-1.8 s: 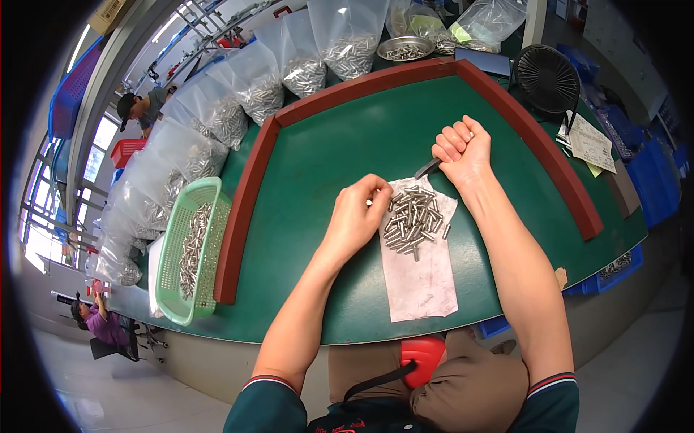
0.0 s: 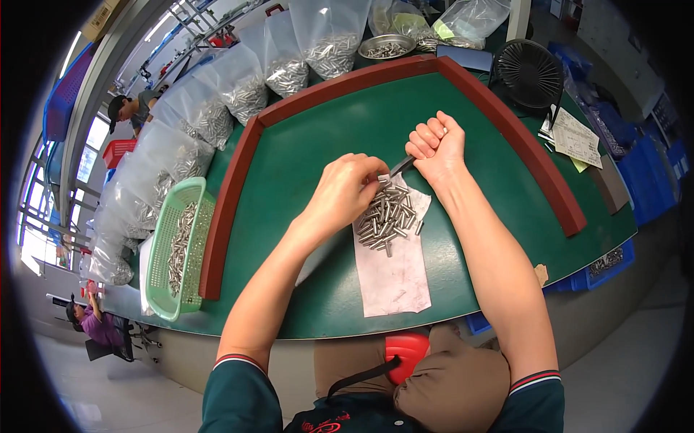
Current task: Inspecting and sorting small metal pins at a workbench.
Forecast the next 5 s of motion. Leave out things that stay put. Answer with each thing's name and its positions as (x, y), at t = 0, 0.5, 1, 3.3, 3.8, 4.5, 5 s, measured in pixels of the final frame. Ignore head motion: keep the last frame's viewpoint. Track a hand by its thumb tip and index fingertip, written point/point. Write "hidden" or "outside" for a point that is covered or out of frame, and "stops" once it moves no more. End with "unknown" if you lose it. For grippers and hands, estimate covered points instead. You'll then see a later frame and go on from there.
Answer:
dark metal scraper tool: (404, 165) (405, 165) hidden (407, 165) (406, 164) (404, 163) (382, 175)
small metal pin: (383, 178) (338, 185) (341, 184) hidden hidden hidden hidden
small metal pin: hidden hidden hidden (359, 198) (356, 187) (357, 183) (362, 190)
left hand: (371, 184)/(378, 172) (325, 185)/(326, 184) (333, 185)/(341, 181) (328, 170)/(340, 189) (348, 191)/(349, 190) (354, 183)/(356, 184) (356, 193)/(349, 189)

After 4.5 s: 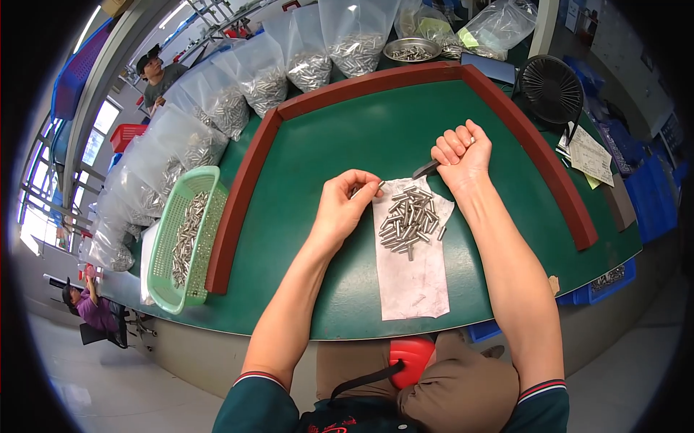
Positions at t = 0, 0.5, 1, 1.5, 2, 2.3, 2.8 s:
dark metal scraper tool: (427, 168) (406, 178) (399, 182) (399, 181) (395, 183) (392, 184) (415, 168)
right hand: (461, 120)/(467, 145) (436, 117)/(439, 147) (424, 119)/(429, 151) (423, 120)/(428, 152) unknown

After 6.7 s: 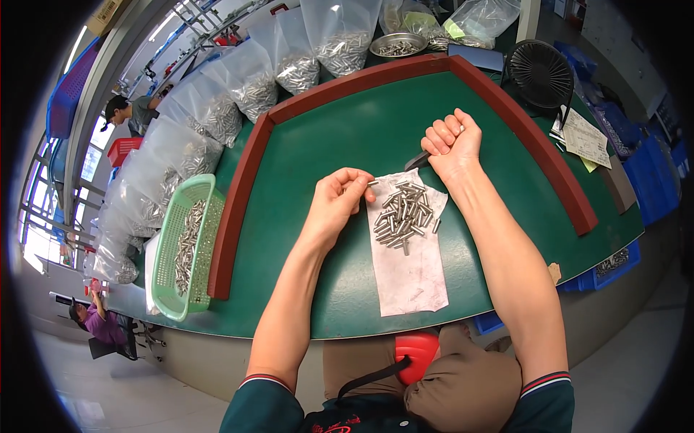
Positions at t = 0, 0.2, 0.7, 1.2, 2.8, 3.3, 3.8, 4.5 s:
dark metal scraper tool: hidden (406, 164) (392, 178) (389, 179) hidden (420, 161) stops
left hand: (365, 177)/(370, 180) (371, 181)/(368, 182) (371, 192)/(364, 190) unknown

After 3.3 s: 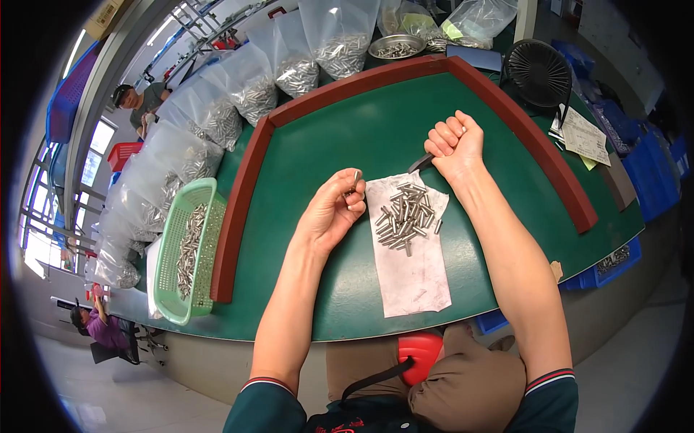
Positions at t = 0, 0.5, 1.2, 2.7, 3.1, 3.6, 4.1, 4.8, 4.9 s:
dark metal scraper tool: (422, 162) (421, 162) (421, 162) (399, 174) (394, 182) hidden hidden (388, 186) (385, 189)
left hand: (349, 177)/(351, 179) (352, 178)/(361, 174) (379, 213)/(378, 206) (366, 189)/(360, 191) (367, 199)/(362, 195) (369, 198)/(365, 197) stops

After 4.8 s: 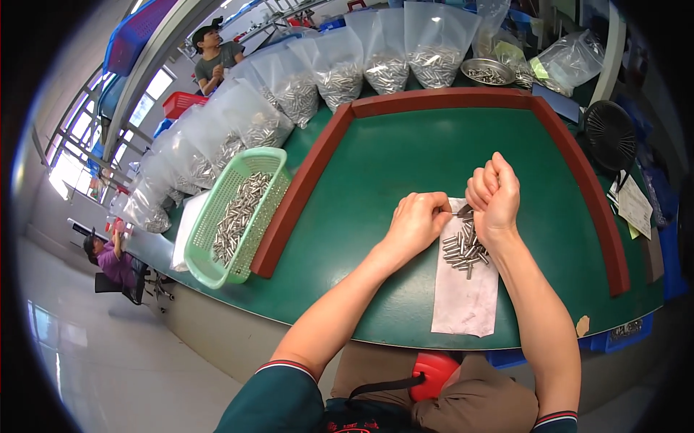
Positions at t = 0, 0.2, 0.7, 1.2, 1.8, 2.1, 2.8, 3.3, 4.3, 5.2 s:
dark metal scraper tool: (466, 209) (463, 211) (497, 188) (496, 191) (500, 190) (500, 191) (499, 195) (498, 194) (497, 195) (476, 206)
small metal pin: (453, 214) (451, 215) (421, 181) hidden hidden hidden hidden hidden hidden hidden
small metal pin: hidden hidden hidden hidden hidden hidden hidden hidden (442, 199) (455, 213)
handful of metal pins: hidden hidden (409, 205) (415, 206) (422, 209) (426, 210) (421, 210) (423, 210) (425, 211) hidden
left hand: (444, 215)/(441, 212) (442, 215)/(439, 213) (416, 178)/(421, 179) (449, 208)/(446, 206) (467, 212)/(459, 212) (434, 197)/(433, 198) (431, 190)/(438, 197) (463, 204)/(460, 202) (436, 197)/(442, 196) (446, 215)/(442, 213)
right hand: (494, 154)/(495, 190) (491, 155)/(492, 191) (536, 148)/(539, 173) stops

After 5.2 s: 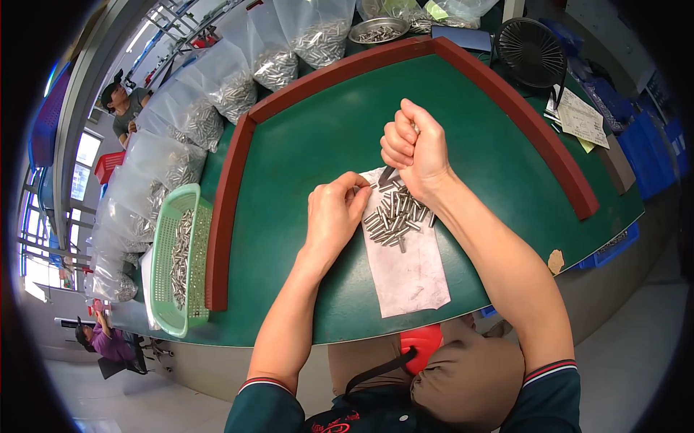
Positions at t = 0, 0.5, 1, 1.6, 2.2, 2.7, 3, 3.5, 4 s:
dark metal scraper tool: (387, 173) hidden hidden (380, 180) (408, 153) (407, 155) hidden hidden hidden
small metal pin: (373, 186) (371, 186) (371, 186) (372, 185) (343, 171) hidden hidden hidden hidden
small metal pin: hidden hidden hidden hidden (386, 187) (383, 177) (345, 172) (348, 170) (341, 177)
handful of metal pins: hidden hidden hidden hidden (338, 191) (352, 190) (331, 193) stops
left hand: (364, 191)/(359, 190) (361, 189)/(357, 184) (362, 190)/(358, 187) (364, 189)/(359, 188) (327, 161)/(343, 171) (369, 181)/(367, 182) (335, 173)/(336, 175) (338, 170)/(346, 173) (330, 165)/(344, 177)

